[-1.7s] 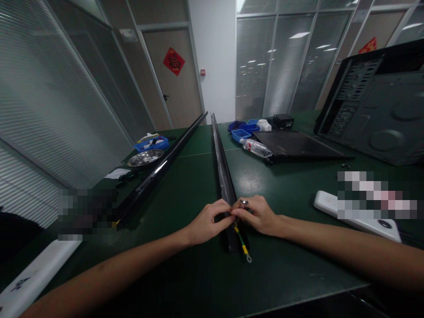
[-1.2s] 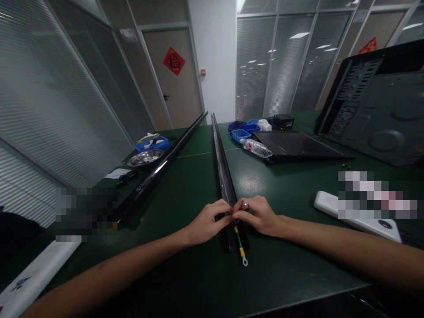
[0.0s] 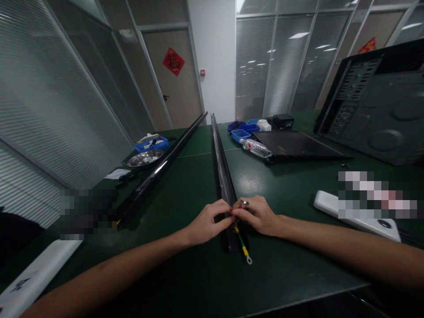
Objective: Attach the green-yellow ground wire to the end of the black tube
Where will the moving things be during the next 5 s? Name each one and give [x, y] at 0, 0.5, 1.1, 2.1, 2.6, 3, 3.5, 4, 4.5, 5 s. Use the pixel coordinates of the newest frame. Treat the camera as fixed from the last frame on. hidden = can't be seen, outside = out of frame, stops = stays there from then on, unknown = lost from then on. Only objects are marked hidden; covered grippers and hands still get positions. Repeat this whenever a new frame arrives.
green-yellow ground wire with ring terminals: [242, 242] [241, 241] [239, 243] [237, 241] stops

